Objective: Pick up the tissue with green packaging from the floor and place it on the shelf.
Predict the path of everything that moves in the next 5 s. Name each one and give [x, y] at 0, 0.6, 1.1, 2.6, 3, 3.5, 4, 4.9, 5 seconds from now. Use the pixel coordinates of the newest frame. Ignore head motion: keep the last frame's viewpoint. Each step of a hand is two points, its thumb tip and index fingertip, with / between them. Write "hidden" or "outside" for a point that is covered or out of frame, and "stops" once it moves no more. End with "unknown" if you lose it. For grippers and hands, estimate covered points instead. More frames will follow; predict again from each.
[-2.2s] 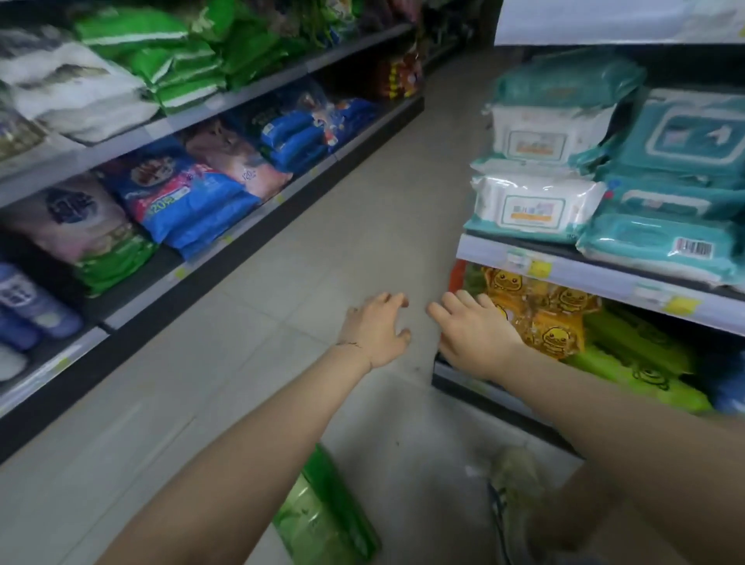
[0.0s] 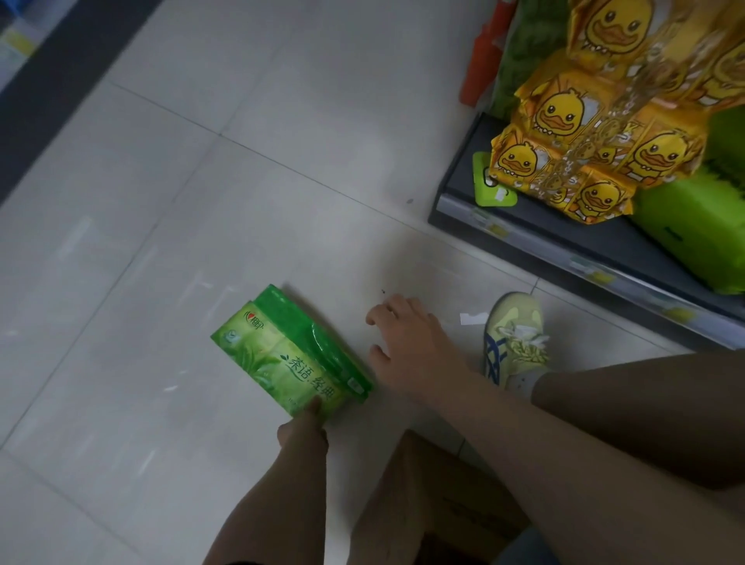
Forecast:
green tissue pack: [287, 354] [276, 334] [294, 308] hidden hidden hidden hidden hidden hidden
left hand: [324, 398]/[314, 420] [299, 316]/[321, 341] [328, 262]/[347, 292] unknown
right hand: [374, 341]/[369, 318] [384, 331]/[378, 304] [390, 300]/[354, 253] unknown

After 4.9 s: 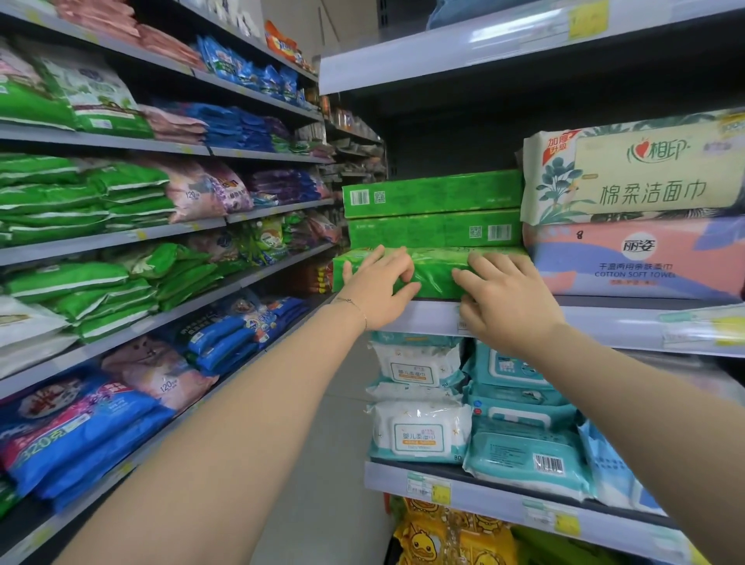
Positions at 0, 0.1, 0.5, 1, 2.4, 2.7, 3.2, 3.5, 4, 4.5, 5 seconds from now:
left hand: [417, 282]/[404, 284] [412, 291]/[405, 286] [391, 327]/[391, 307] [354, 478]/[353, 448] outside outside outside outside outside outside [348, 491]/[340, 511]
right hand: [469, 298]/[472, 289] [467, 304]/[471, 292] [442, 342]/[448, 334] [391, 496]/[395, 484] outside outside outside outside outside outside outside

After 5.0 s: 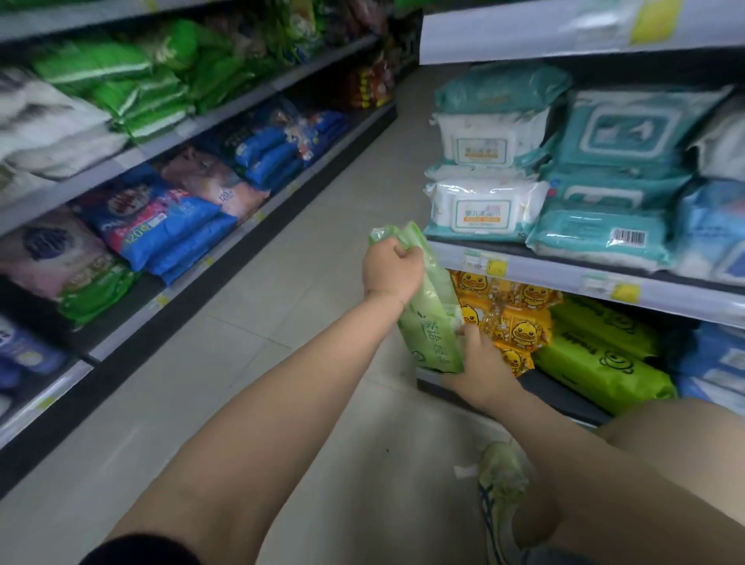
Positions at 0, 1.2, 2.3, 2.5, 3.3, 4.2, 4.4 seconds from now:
green tissue pack: [427, 303] [429, 162] outside outside outside outside outside
left hand: [410, 252]/[404, 262] [391, 174]/[395, 123] outside outside outside outside outside
right hand: [433, 380]/[455, 338] [529, 143]/[545, 153] outside outside outside outside outside

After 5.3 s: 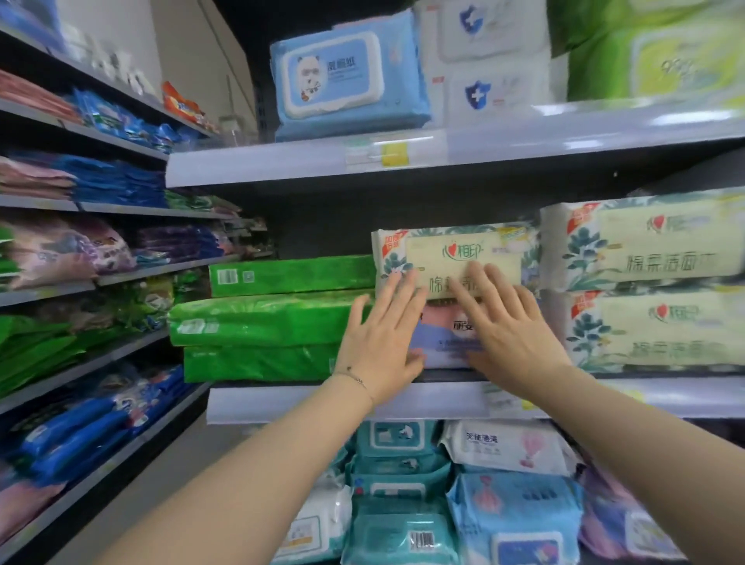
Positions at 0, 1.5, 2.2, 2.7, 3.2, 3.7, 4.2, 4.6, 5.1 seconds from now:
green tissue pack: [268, 320] [268, 320] [268, 320] [268, 320] [268, 320] [268, 320] [293, 320] [292, 319] [304, 320]
left hand: [419, 357]/[414, 288] [628, 343]/[586, 247] [602, 331]/[577, 248] [454, 344]/[409, 292] [449, 339]/[394, 283] [401, 306]/[385, 291] [211, 364]/[210, 305] [227, 362]/[217, 314] [238, 356]/[197, 314]
right hand: [473, 367]/[460, 286] [687, 304]/outside [665, 291]/[732, 241] [524, 357]/[509, 309] [486, 361]/[465, 290] [449, 330]/[451, 311] [346, 354]/[348, 292] [350, 357]/[349, 302] [361, 347]/[371, 307]

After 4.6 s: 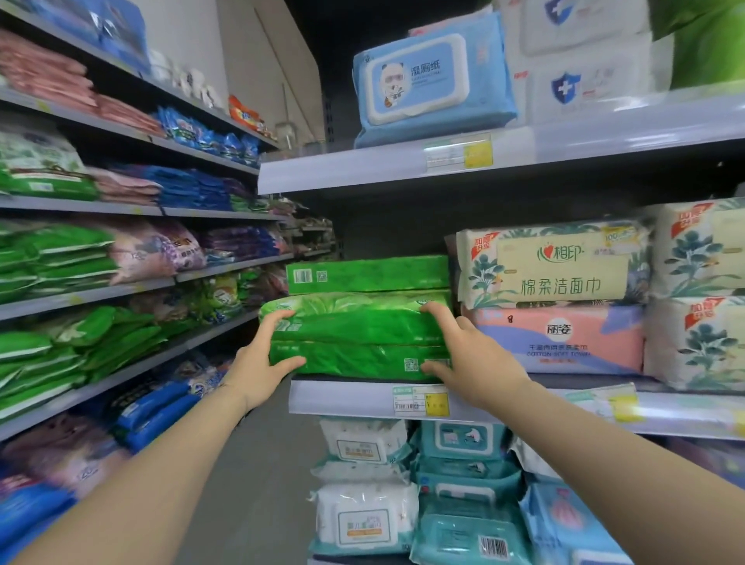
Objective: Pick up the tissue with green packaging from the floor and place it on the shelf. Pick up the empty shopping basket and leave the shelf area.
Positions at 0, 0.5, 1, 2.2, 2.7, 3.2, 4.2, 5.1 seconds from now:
green tissue pack: [355, 318] [368, 320] [368, 322] [372, 320] [378, 321] [366, 326] hidden hidden
left hand: [305, 358]/[296, 312] [315, 352]/[277, 311] [285, 301]/[311, 306] [322, 336]/[316, 305] [377, 324]/[366, 316] [587, 374]/[577, 361] outside outside
right hand: [422, 358]/[422, 304] [435, 350]/[445, 310] [427, 352]/[435, 312] [437, 351]/[438, 309] [479, 357]/[484, 330] [671, 388]/[671, 357] outside unknown

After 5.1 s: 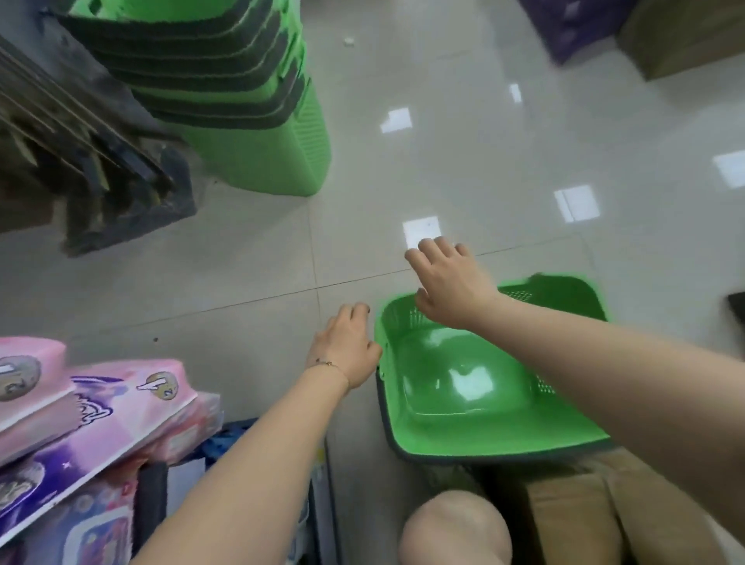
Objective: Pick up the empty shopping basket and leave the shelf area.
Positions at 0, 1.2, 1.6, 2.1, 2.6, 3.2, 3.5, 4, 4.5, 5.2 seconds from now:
green shopping basket with black handle: [489, 373] [487, 360] [491, 311] [535, 120] outside outside outside outside outside outside
left hand: [373, 336]/[366, 308] [384, 374]/[354, 369] [352, 324]/[318, 316] [288, 184]/[287, 196] outside outside outside outside outside outside
right hand: [429, 295]/[423, 267] [592, 340]/[603, 331] [648, 282]/[652, 272] outside outside outside outside outside outside outside

